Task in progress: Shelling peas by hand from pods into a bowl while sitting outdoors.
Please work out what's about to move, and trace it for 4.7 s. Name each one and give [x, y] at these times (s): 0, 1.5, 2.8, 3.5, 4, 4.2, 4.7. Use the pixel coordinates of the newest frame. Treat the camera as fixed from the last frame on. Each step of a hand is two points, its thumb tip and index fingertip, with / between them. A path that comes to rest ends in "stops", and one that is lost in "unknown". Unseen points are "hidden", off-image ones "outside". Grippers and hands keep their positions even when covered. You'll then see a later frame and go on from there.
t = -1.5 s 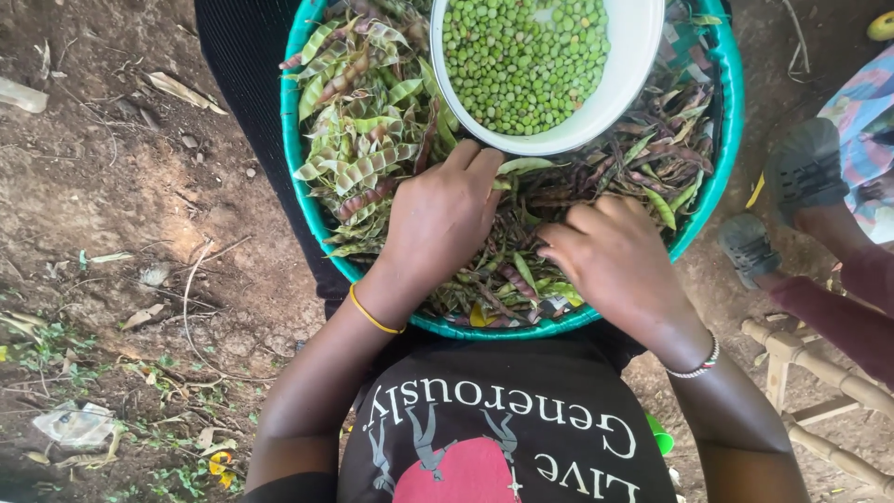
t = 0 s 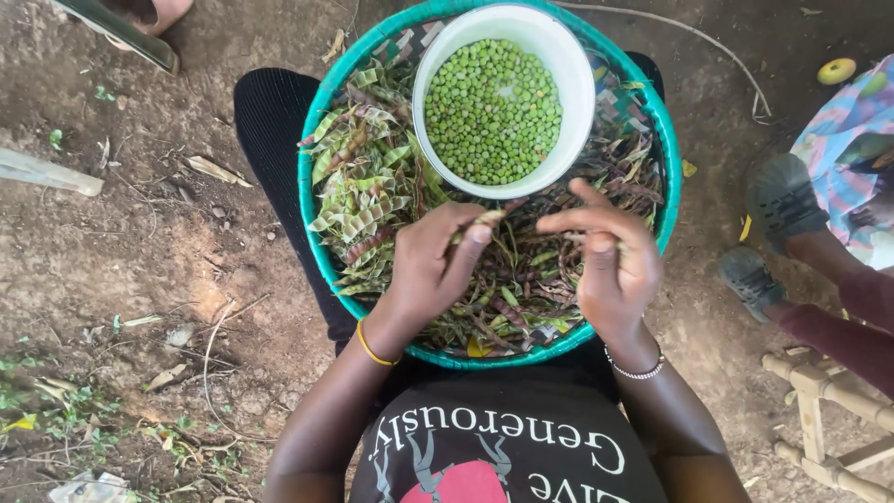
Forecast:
brownish-green pea pod: [483, 221] [500, 95] [510, 87] [516, 76] [517, 81] [518, 91] [517, 90]
left hand: [479, 227]/[493, 222] [515, 84]/[525, 110] [492, 84]/[510, 86] [507, 77]/[509, 70] [507, 80]/[505, 70] [502, 80]/[508, 82] [483, 70]/[498, 89]
right hand: [580, 227]/[552, 225] [527, 67]/[511, 83] [528, 66]/[509, 80] [528, 69]/[515, 67] [528, 80]/[512, 72] [529, 83]/[518, 85] [543, 64]/[528, 77]

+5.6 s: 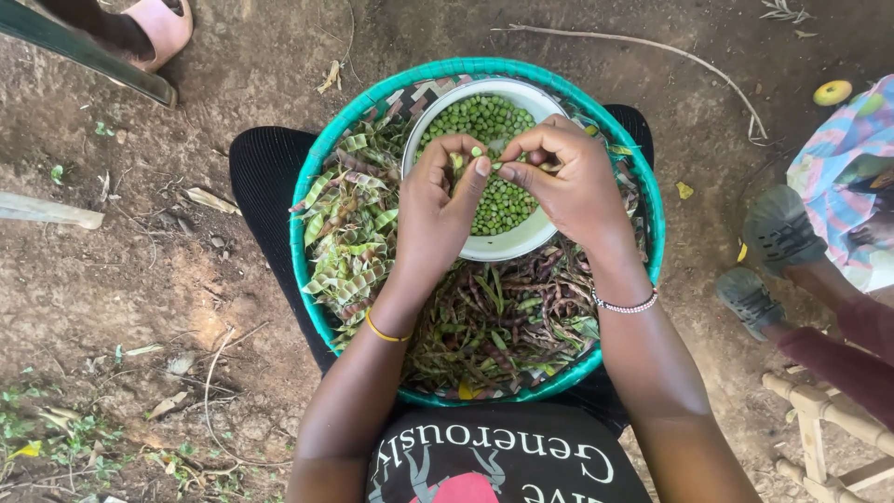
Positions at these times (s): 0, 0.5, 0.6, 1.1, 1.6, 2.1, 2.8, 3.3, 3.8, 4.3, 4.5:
brownish-green pea pod: [494, 163] [495, 185] [496, 181] [499, 172] [537, 142] [500, 159] [495, 167] [497, 165] [491, 168] stops
bright green pea pod: hidden hidden hidden hidden hidden [454, 185] [437, 186] [453, 195] [461, 204] [448, 199] [448, 199]
left hand: [479, 157]/[481, 151] [492, 166]/[497, 171] [491, 163]/[496, 167] [505, 179]/[497, 166] [474, 159]/[474, 152] [501, 165]/[497, 146] [476, 166]/[488, 169] [474, 164]/[480, 168] stops
right hand: [498, 167]/[504, 154] [492, 180]/[490, 176] [495, 174]/[489, 170] [505, 166]/[504, 159] [530, 150]/[536, 132] [509, 157]/[510, 145] [503, 162]/[509, 156] [486, 180]/[500, 160] [491, 182]/[499, 166] [478, 184]/[478, 154] [475, 185]/[475, 160]

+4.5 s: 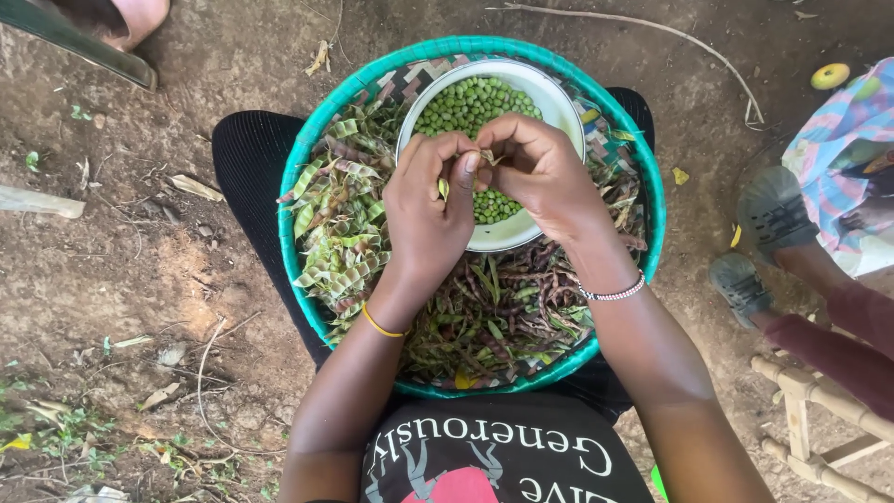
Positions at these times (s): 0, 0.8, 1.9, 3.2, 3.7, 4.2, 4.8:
bright green pea pod: [444, 187] [459, 188] [371, 328] [539, 80] [509, 171] [513, 166] [499, 168]
left hand: [466, 149]/[474, 151] [477, 150]/[471, 146] [388, 313]/[376, 263] [338, 143]/[344, 124] [510, 182]/[506, 154] [508, 175]/[506, 168] [484, 152]/[494, 180]
right hand: [472, 172]/[472, 146] [478, 156]/[480, 93] [518, 148]/[495, 154] [543, 116]/[553, 99] [521, 167]/[507, 166] [525, 153]/[511, 148] [509, 166]/[494, 164]

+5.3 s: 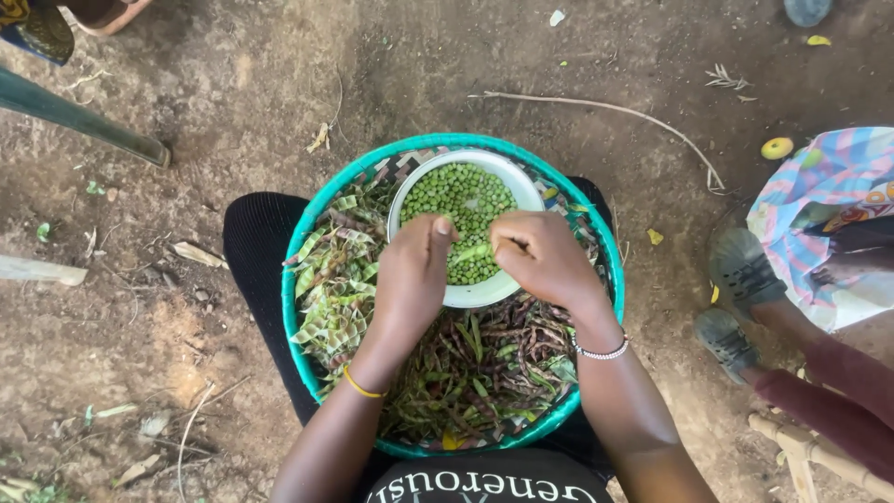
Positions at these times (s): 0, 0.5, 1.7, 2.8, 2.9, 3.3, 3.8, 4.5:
bright green pea pod: [472, 251] [472, 238] [472, 245] [473, 248] [474, 252] [457, 228] [455, 231] [392, 275]
left hand: [438, 218]/[456, 239] [450, 235]/[464, 220] [452, 246]/[464, 203] [458, 238]/[476, 231] [459, 244]/[477, 239] [439, 233]/[443, 237] [437, 229]/[445, 229] [389, 272]/[403, 251]
right hand: [498, 241]/[514, 262] [492, 225]/[482, 230] [479, 218]/[475, 241] [480, 250]/[479, 237] [480, 258]/[477, 244] [466, 223]/[467, 208] [468, 226]/[462, 218] [492, 206]/[473, 205]

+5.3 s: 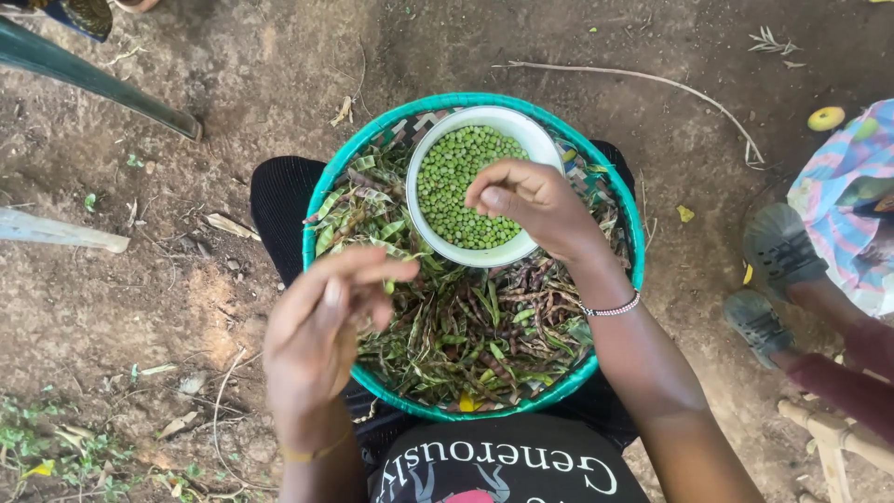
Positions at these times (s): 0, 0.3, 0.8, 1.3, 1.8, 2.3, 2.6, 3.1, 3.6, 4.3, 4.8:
small tan pea pod: hidden hidden [495, 175] [488, 184] [487, 196] [495, 192] [498, 186] [491, 171] [492, 175] [493, 175] [486, 176]
left hand: [342, 288]/[379, 254] [451, 179]/[479, 139] [481, 180]/[487, 170] [479, 186]/[484, 188] [482, 194]/[489, 211] [489, 197]/[492, 215] [490, 192]/[497, 213] [480, 186]/[496, 181] [479, 187]/[498, 195] [478, 185]/[486, 189] [470, 178]/[478, 180]
right hand: [482, 194]/[469, 198] [462, 236]/[446, 234] [512, 156]/[491, 189] [497, 172]/[489, 185] [499, 180]/[487, 185] [503, 180]/[485, 184] [499, 182]/[485, 190] [494, 171]/[482, 166] [497, 174]/[478, 168] [492, 181]/[478, 172] [499, 175]/[487, 170]

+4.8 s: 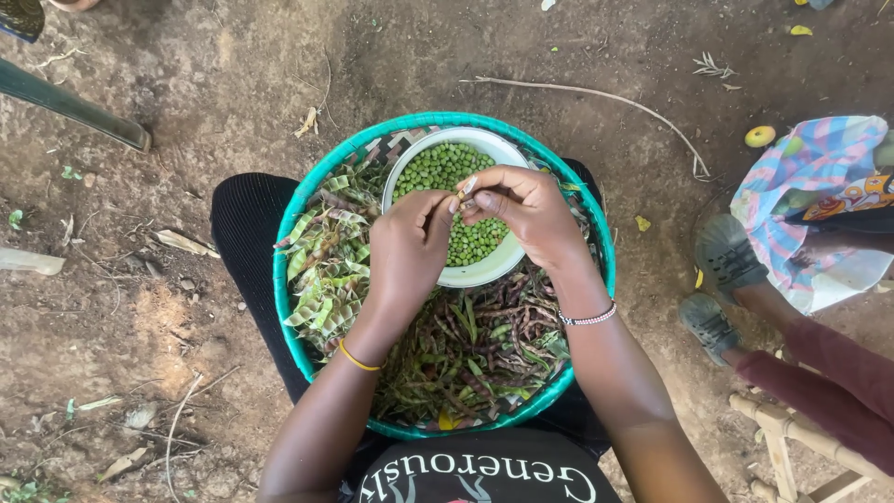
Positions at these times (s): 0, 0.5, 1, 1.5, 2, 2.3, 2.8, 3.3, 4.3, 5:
small tan pea pod: [462, 194] [462, 194] [454, 204] [398, 243] hidden hidden hidden hidden hidden hidden
left hand: [447, 197]/[455, 199] [444, 204]/[452, 207] [449, 209]/[447, 209] [385, 252]/[385, 243] [392, 356]/[393, 334] [469, 344]/[489, 339] [473, 367]/[486, 369] [453, 349]/[460, 344] [416, 326]/[427, 316] [426, 324]/[436, 311]
right hand: [476, 194]/[463, 188] [458, 205]/[457, 190] [454, 203]/[451, 195] [476, 193]/[475, 176] [492, 184]/[480, 182] [489, 180]/[474, 177] [480, 183]/[471, 178] [505, 172]/[496, 169] [513, 303]/[516, 296] [495, 305]/[494, 303]

